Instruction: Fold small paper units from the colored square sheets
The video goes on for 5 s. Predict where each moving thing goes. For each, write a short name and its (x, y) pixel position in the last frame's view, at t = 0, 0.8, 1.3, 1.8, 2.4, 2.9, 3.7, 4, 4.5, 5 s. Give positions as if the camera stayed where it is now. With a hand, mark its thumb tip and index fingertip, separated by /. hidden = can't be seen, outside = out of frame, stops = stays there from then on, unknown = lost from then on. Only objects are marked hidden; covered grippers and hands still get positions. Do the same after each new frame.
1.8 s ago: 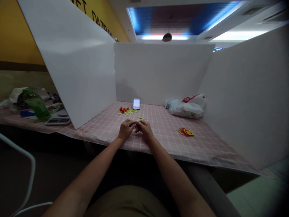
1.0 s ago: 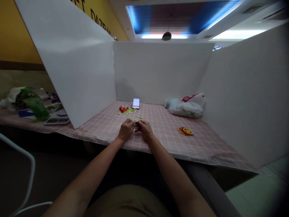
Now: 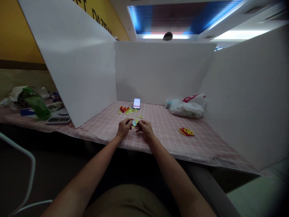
left hand: (132, 121)/(134, 121) (135, 123)/(135, 125) (137, 125)/(135, 123) (136, 123)/(135, 123) stops

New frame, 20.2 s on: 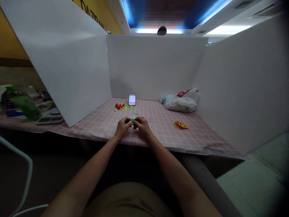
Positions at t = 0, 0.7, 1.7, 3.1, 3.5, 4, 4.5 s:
left hand: (133, 121)/(132, 122) (133, 121)/(133, 122) (133, 121)/(132, 122) (133, 120)/(133, 121) (132, 120)/(132, 122) (132, 121)/(132, 122) (131, 127)/(129, 128)
right hand: (133, 121)/(133, 123) (134, 121)/(134, 122) (132, 122)/(134, 124) (134, 121)/(135, 121) (134, 122)/(134, 124) (135, 121)/(134, 124) (132, 128)/(131, 131)

